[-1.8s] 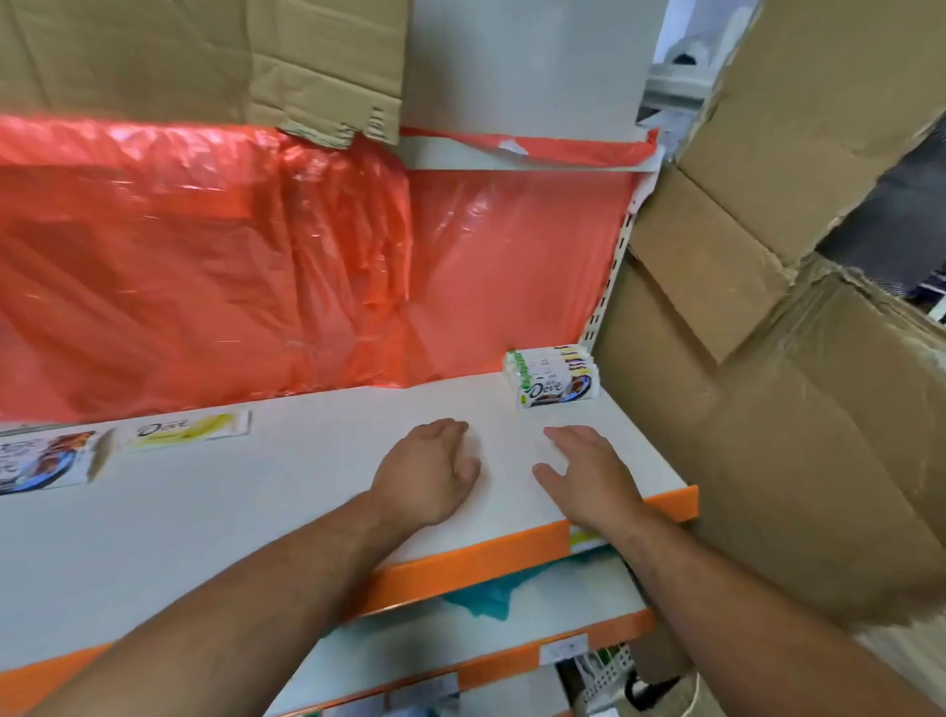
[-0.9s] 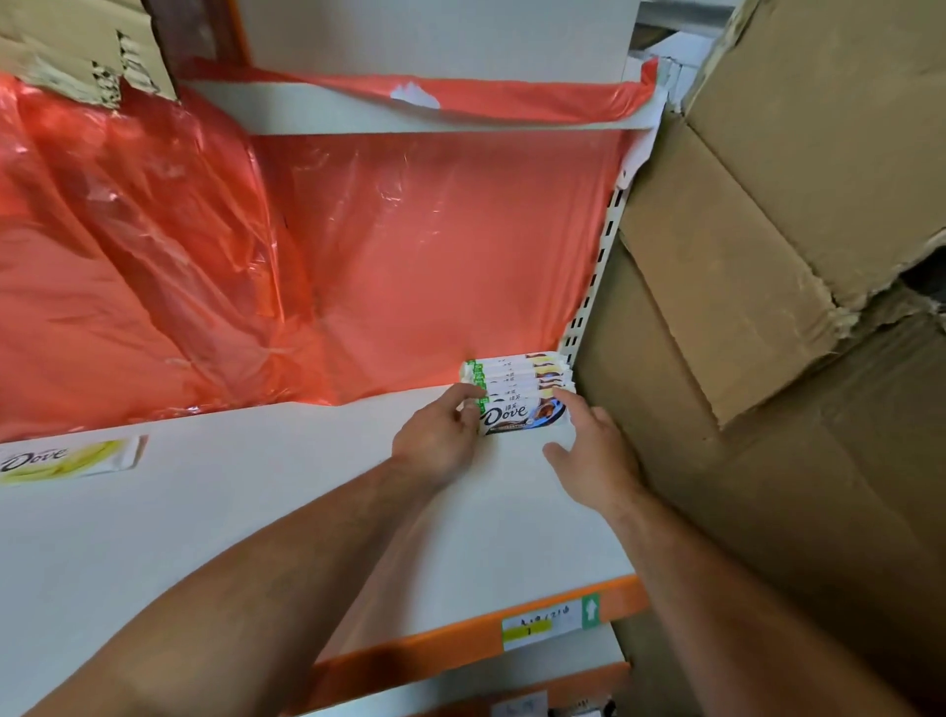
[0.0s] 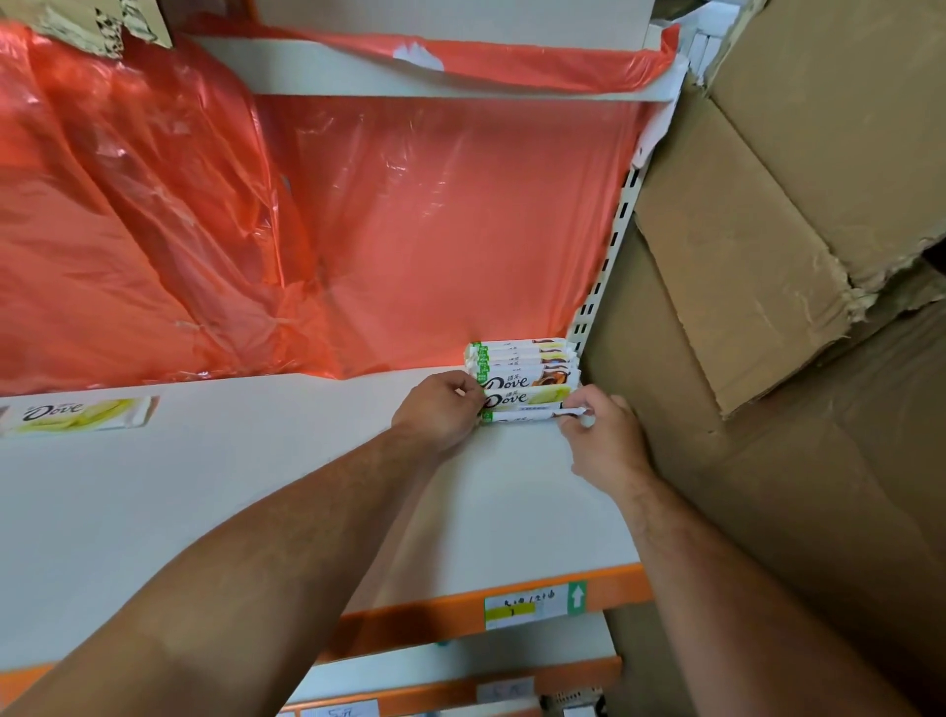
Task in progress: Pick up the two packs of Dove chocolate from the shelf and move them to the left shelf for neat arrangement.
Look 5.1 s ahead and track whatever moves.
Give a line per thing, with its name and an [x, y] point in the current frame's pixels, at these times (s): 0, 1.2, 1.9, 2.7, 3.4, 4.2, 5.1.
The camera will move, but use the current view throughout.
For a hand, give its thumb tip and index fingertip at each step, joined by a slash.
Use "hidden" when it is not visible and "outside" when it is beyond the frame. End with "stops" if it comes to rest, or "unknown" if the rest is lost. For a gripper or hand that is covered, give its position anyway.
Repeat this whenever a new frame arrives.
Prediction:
white and blue Dove chocolate pack: [529, 415] [204, 517] [40, 485] [54, 474] [60, 468] [1, 477] outside
white and yellow Dove chocolate pack: [526, 396] [168, 472] [25, 454] [63, 429] [60, 421] stops
left hand: [476, 389]/[480, 405] [73, 487]/[84, 494] outside outside outside outside outside
right hand: [560, 418]/[560, 409] [265, 510]/[263, 504] [108, 473]/[95, 470] [117, 468]/[104, 461] [123, 462]/[110, 458] [72, 464]/[57, 456] outside

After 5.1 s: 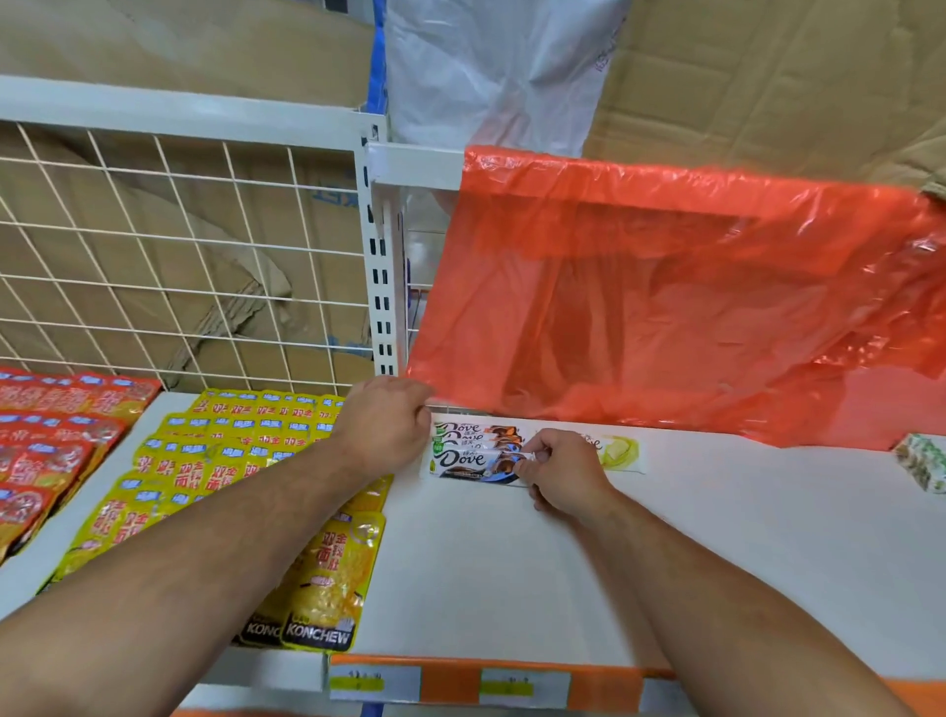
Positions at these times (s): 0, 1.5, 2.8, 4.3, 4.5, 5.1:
left hand: [419, 408]/[426, 403] [551, 484]/[558, 445] outside outside outside [933, 498]/outside
right hand: [524, 469]/[529, 462] [583, 525]/[613, 477] outside outside outside outside

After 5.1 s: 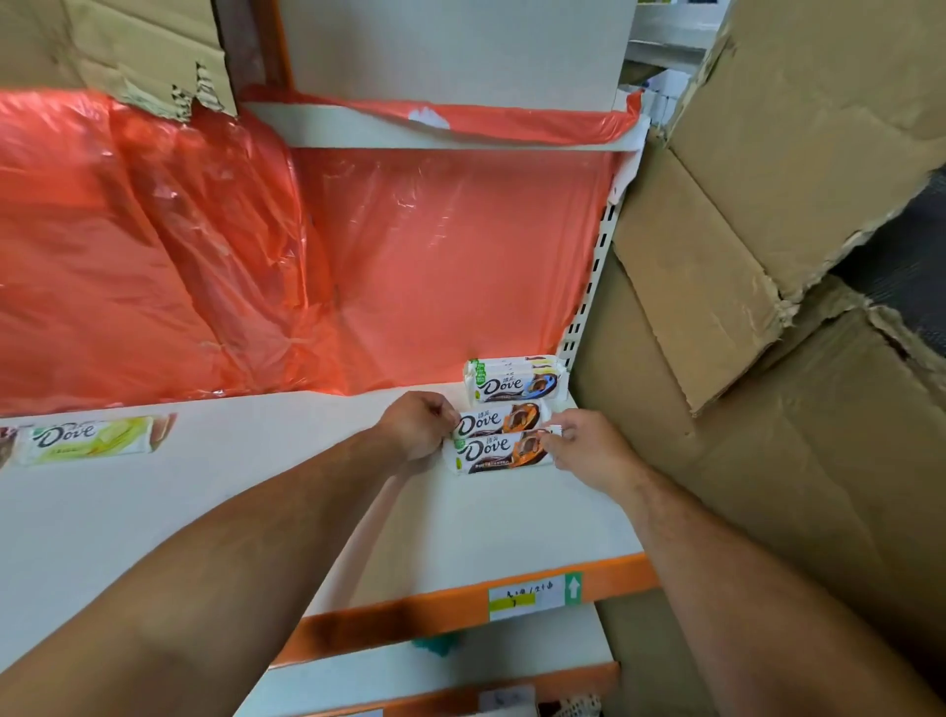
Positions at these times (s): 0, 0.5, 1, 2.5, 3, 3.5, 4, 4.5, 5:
white and brown Dove chocolate pack: [506, 451] [408, 491] [162, 539] outside outside outside outside outside outside
white and brown Dove chocolate pack: [500, 420] [385, 454] [38, 543] outside outside outside outside outside hidden
left hand: [447, 422]/[454, 433] [317, 462]/[326, 474] outside outside outside outside outside outside outside
right hand: [540, 433]/[540, 433] [455, 477]/[445, 471] [206, 526]/[191, 528] outside outside outside outside outside outside/[44, 492]

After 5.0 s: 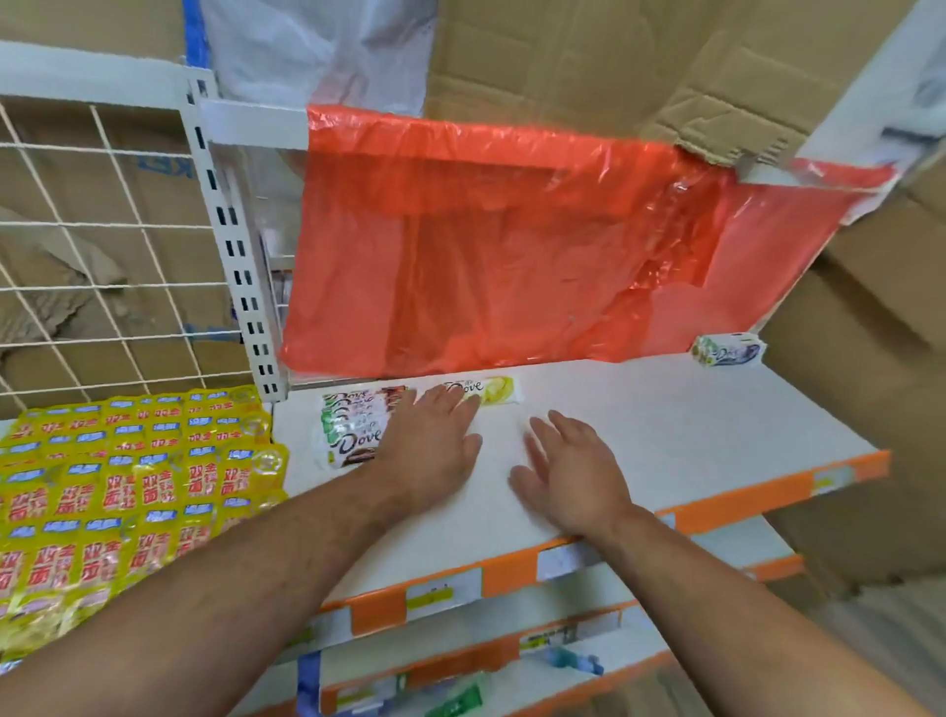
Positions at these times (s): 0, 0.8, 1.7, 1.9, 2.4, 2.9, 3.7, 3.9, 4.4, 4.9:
white and blue Dove chocolate pack: [732, 352] [732, 352] [732, 352] [732, 352] [727, 365] [736, 371] [725, 390] [716, 406] [695, 446] [658, 477]
white and yellow Dove chocolate pack: hidden hidden hidden hidden [755, 345] [758, 355] [727, 369] [717, 383] [700, 426] [665, 462]
left hand: [476, 429]/[476, 392] [733, 455]/[713, 416] [735, 364]/[720, 344] [724, 356]/[710, 335] [714, 354]/[714, 348] [718, 356]/[721, 355] [668, 370]/[686, 370] [659, 381]/[674, 382] [631, 425]/[645, 426] [588, 464]/[606, 467]
right hand: [517, 464]/[536, 419] [770, 485]/[772, 444] [769, 391]/[769, 370] [758, 379]/[757, 352] [748, 372]/[752, 357] [753, 371]/[764, 366] [759, 389]/[763, 390] [756, 406]/[757, 407] [741, 440]/[744, 444] [704, 468]/[706, 472]

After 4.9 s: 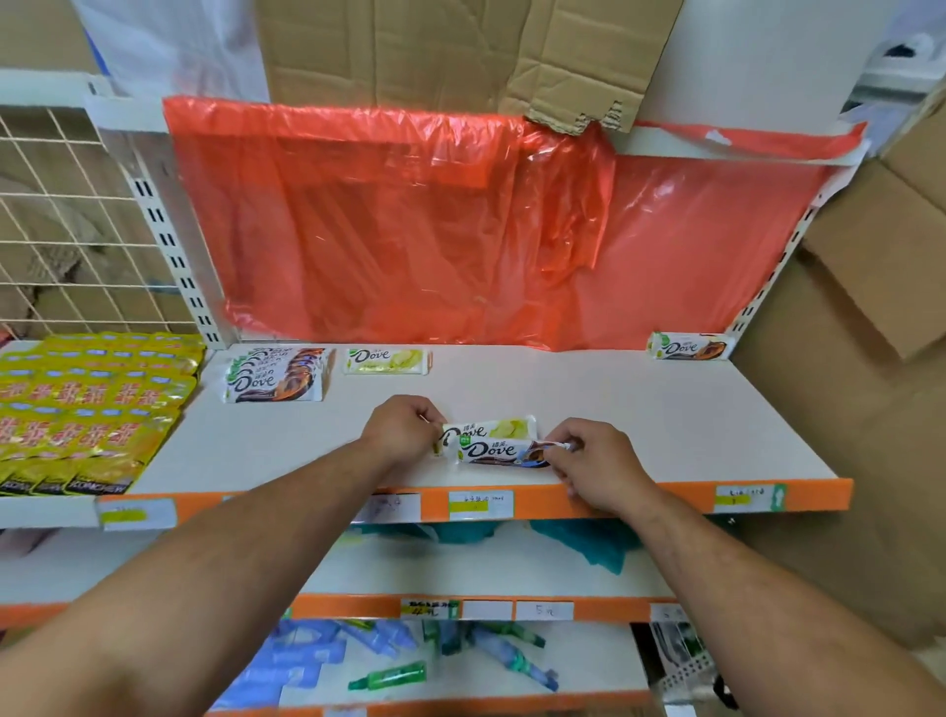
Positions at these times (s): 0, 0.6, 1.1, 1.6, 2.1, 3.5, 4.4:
white and blue Dove chocolate pack: [503, 452] [402, 403] [397, 391] [395, 389] [395, 391] [288, 404] [288, 405]
white and yellow Dove chocolate pack: [488, 432] [376, 366] [368, 354] [364, 346] [359, 344] [336, 352] [336, 352]
left hand: [434, 429]/[446, 433] [352, 362]/[358, 368] [347, 350]/[358, 353] [341, 347]/[347, 351] [334, 347]/[341, 346] [184, 330]/[208, 315] [189, 345]/[202, 337]
right hand: [550, 450]/[547, 453] [441, 402]/[432, 404] [428, 387]/[419, 387] [425, 380]/[416, 378] [423, 379]/[416, 380] [297, 386]/[297, 386] [292, 383]/[311, 382]

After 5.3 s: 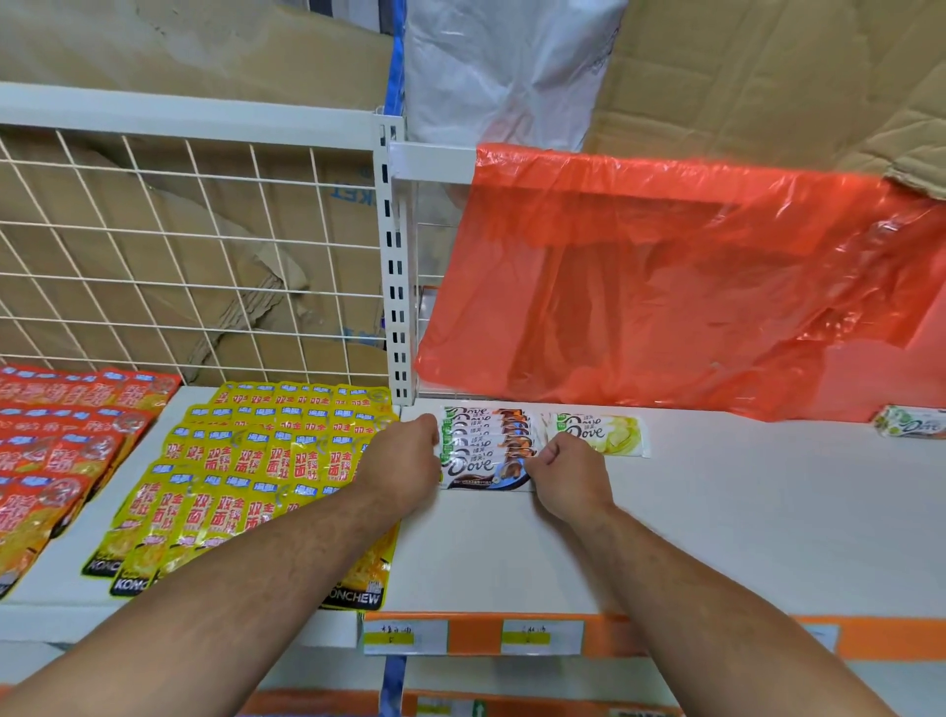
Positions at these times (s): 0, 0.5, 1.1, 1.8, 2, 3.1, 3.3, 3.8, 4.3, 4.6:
white and blue Dove chocolate pack: [485, 470] [487, 472] [525, 471] [525, 471] [525, 471] [525, 471] [525, 471] hidden hidden hidden
left hand: [426, 457]/[431, 443] [427, 459]/[428, 431] [485, 429]/[487, 392] [525, 431]/[514, 404] [533, 431]/[527, 404] [797, 476]/[783, 432] [842, 474]/[825, 433] [903, 440]/[887, 427] [905, 420]/[904, 413] [907, 418]/[907, 423]
right hand: [539, 461]/[543, 468] [529, 456]/[537, 433] [606, 439]/[601, 431] [589, 443]/[583, 417] [594, 444]/[586, 420] [841, 508]/[848, 472] [890, 507]/[897, 476] outside outside outside

